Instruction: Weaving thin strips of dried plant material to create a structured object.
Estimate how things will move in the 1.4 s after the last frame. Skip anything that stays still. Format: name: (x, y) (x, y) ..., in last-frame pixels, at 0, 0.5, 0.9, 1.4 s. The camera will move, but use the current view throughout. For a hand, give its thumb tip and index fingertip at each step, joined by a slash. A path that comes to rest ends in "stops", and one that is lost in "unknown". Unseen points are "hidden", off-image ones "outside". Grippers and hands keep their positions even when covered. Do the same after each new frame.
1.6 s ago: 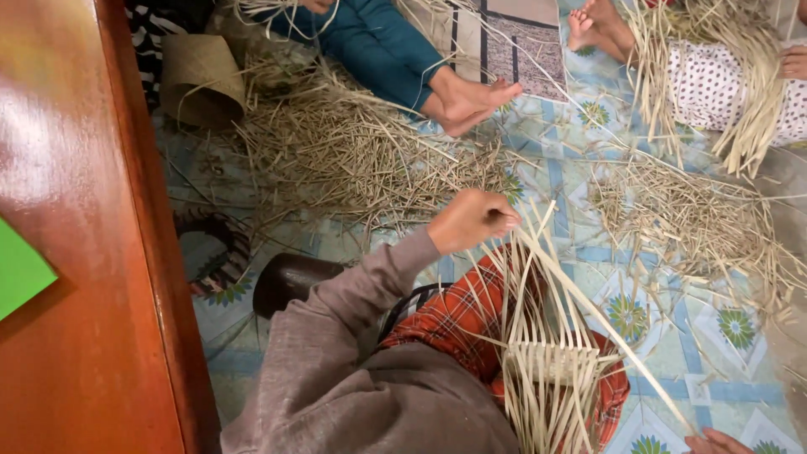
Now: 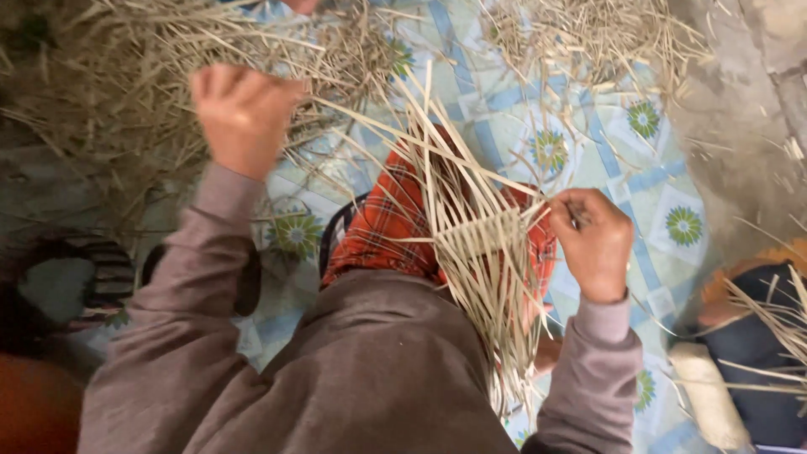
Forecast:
long dried leaf strip: (429, 148) (456, 210) (461, 214) (470, 214)
partly woven panel of dried strips: (482, 236) (482, 236) (450, 233) (456, 231)
left hand: (293, 83)/(287, 94) (406, 184)/(393, 173) (456, 215)/(439, 217) (465, 220)/(454, 218)
right hand: (555, 204)/(556, 200) (487, 208)/(485, 204) (480, 210)/(479, 211) (483, 212)/(485, 211)

